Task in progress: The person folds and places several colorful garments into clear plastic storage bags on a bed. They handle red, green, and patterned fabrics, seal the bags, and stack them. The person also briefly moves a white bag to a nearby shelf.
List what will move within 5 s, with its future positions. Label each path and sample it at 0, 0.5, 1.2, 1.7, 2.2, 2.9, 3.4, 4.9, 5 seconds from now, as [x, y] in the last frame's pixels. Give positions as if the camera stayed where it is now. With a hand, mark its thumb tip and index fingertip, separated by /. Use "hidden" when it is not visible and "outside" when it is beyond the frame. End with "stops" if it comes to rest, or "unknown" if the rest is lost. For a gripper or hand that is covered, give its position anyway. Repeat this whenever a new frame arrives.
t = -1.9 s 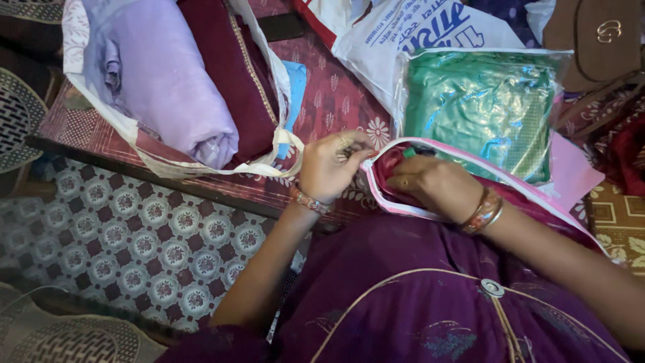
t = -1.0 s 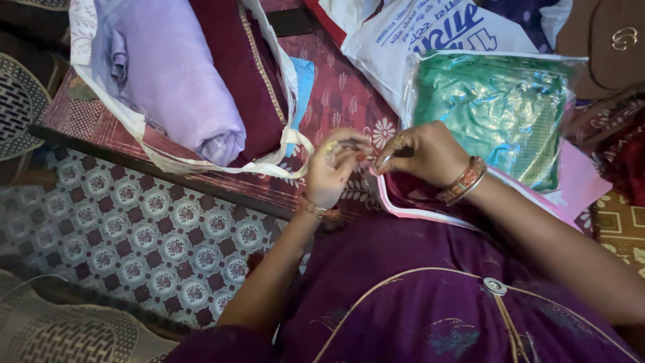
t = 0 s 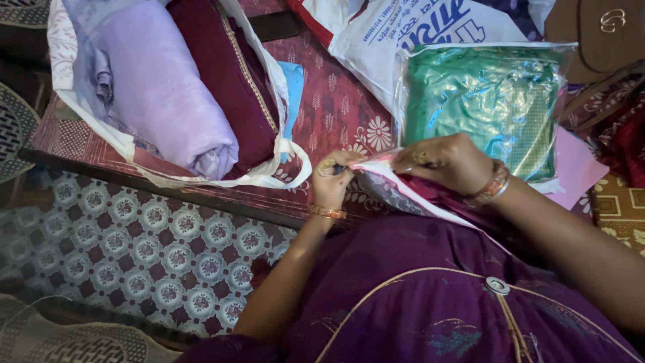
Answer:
pink-trimmed clear bag with red garment: [448, 202] [451, 204] [450, 202] [446, 202] [451, 206] [491, 211] [503, 215] [594, 88] [544, 102]
left hand: [358, 166]/[351, 166] [352, 169]/[345, 167] [354, 174]/[349, 171] [341, 178]/[357, 168] [410, 191]/[422, 176] [391, 175]/[413, 171] [388, 171]/[415, 167] [490, 139]/[513, 110] [471, 170]/[488, 134]
right hand: [401, 173]/[399, 167] [447, 187]/[438, 177] [451, 189]/[447, 168] [447, 189]/[433, 178] [464, 195]/[447, 185] [591, 240]/[584, 225] [643, 254]/[637, 245] outside [585, 172]/[586, 150]

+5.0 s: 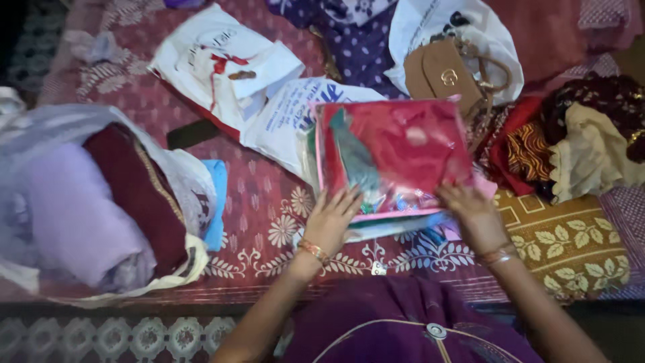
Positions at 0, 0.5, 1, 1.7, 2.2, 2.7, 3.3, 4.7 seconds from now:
pink-trimmed clear bag with red garment: [393, 156] [394, 152] [391, 159] [392, 163] [399, 166] [324, 216] [315, 123] [251, 139]
clear bag with green sari: [388, 226] [388, 226] [388, 226] [388, 226] [388, 226] [388, 226] [364, 176] [371, 124]
left hand: [360, 223]/[362, 190] [384, 161]/[371, 131] [382, 156]/[370, 130] [338, 171]/[315, 167] [340, 175]/[325, 180] [263, 220]/[260, 224] [269, 160]/[257, 166] [306, 173]/[305, 162]
right hand: [445, 203]/[438, 186] [413, 153]/[420, 126] [392, 153]/[397, 128] [452, 160]/[467, 154] [447, 161]/[469, 165] [391, 193]/[402, 199] [412, 157]/[422, 147] [479, 130]/[486, 118]

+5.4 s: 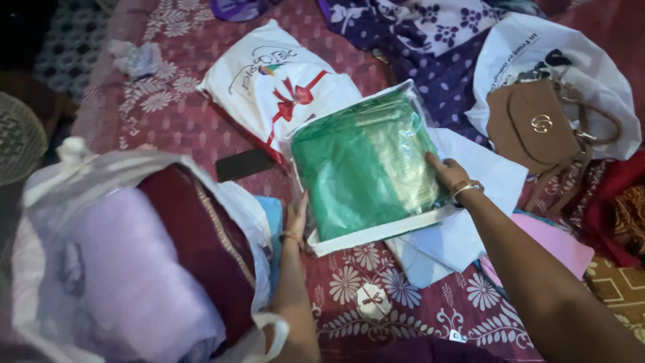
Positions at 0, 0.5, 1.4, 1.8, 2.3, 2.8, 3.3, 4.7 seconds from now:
pink-trimmed clear bag with red garment: [298, 192] [294, 182] [435, 228] [428, 240] [429, 248] stops
clear bag with green sari: [365, 169] [364, 173] [514, 270] [498, 271] [564, 307] outside stops
left hand: [304, 195]/[302, 196] [303, 191]/[303, 187] [460, 266]/[448, 268] [466, 281]/[435, 259] outside outside outside outside
right hand: [428, 157]/[446, 164] [427, 160]/[435, 172] outside/[623, 294] [615, 316]/[621, 311] outside outside outside outside

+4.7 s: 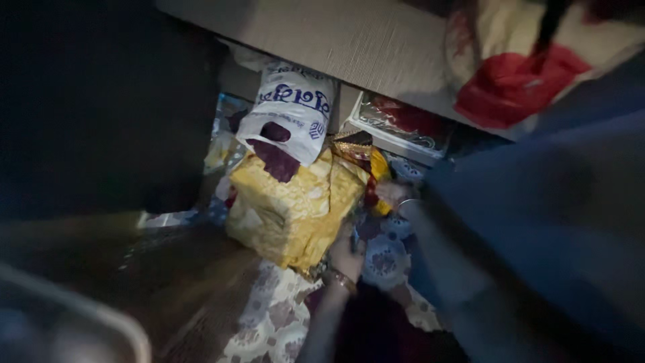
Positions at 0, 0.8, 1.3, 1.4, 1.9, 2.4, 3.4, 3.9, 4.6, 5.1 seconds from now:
white-trimmed clear zip bag: [401, 126] [401, 127] [400, 249] [417, 290] outside outside hidden hidden hidden hidden
folded red and green sari set: [405, 119] hidden hidden hidden [384, 357] outside hidden hidden hidden hidden
left hand: [362, 243]/[354, 221] [343, 255]/[345, 237] [304, 300]/[325, 287] [292, 322]/[319, 302] outside unknown
right hand: [381, 187]/[388, 187] [401, 149]/[393, 153] [439, 271]/[443, 275] [460, 310]/[460, 311] outside outside unknown

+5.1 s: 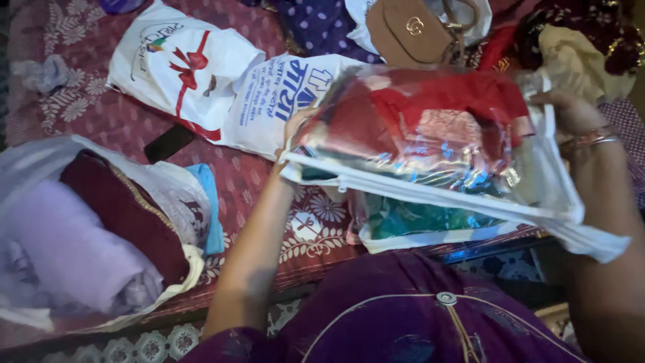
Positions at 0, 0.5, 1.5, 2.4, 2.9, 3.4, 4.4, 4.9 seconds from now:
white-trimmed clear zip bag: [433, 141] [481, 96] [405, 123] [408, 126] [438, 122] [427, 119] [420, 115] [423, 113]
folded red and green sari set: [418, 126] [481, 72] [401, 117] [410, 117] [437, 112] [432, 117] [417, 116] [418, 114]
left hand: [312, 110]/[324, 108] [327, 72]/[350, 79] [347, 159]/[353, 139] [351, 155]/[356, 145] [392, 139]/[394, 123] [383, 111]/[382, 112] [384, 102]/[381, 102] [387, 101]/[391, 94]
right hand: [537, 102]/[517, 113] [581, 82]/[557, 78] [406, 170]/[417, 165] [484, 137]/[483, 137] [536, 125]/[547, 113] [419, 174]/[403, 128] [438, 146]/[399, 119] [430, 118]/[400, 100]

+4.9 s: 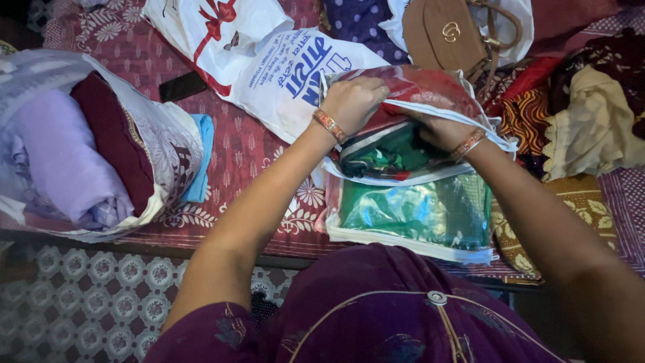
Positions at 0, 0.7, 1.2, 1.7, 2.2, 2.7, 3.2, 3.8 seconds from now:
white-trimmed clear zip bag: [413, 123] [412, 124] [408, 124] [405, 126] [405, 125] [403, 126] [408, 119] [374, 104]
folded red and green sari set: [405, 123] [412, 126] [409, 132] [404, 143] [400, 141] [401, 142] [402, 148] [426, 211]
left hand: [377, 100]/[383, 94] [414, 86]/[428, 70] [431, 91]/[440, 85] [439, 103]/[438, 97] [435, 96]/[432, 96] [436, 104]/[439, 100] [446, 106]/[457, 98] [440, 121]/[453, 96]
right hand: [423, 131]/[396, 104] [408, 149]/[448, 113] [435, 124]/[450, 134] [444, 84]/[437, 81] [436, 81]/[433, 77] [434, 98]/[433, 93] [431, 116]/[437, 110] [471, 211]/[494, 195]

